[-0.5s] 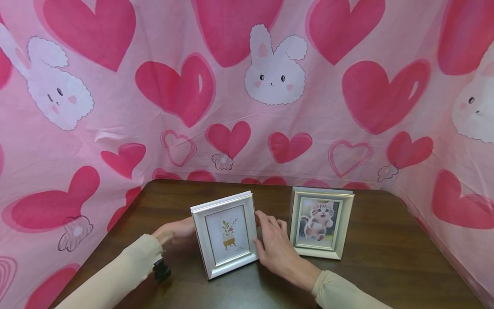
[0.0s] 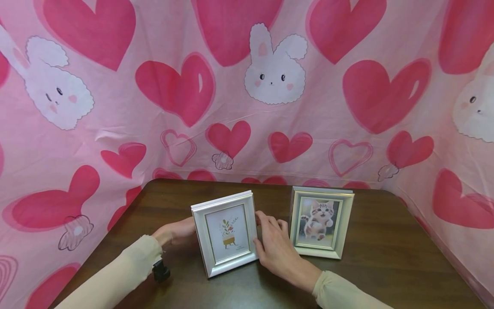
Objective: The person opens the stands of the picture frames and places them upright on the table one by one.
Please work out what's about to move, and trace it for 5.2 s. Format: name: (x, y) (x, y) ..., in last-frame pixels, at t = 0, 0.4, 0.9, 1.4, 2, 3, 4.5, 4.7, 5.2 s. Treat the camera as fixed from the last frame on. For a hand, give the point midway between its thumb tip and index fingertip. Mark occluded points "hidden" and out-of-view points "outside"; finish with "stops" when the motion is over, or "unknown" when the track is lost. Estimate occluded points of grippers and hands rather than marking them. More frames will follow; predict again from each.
white picture frame with plant print: (227, 233) (227, 233) (227, 233) (227, 233) (227, 233) (228, 232) (230, 224) stops

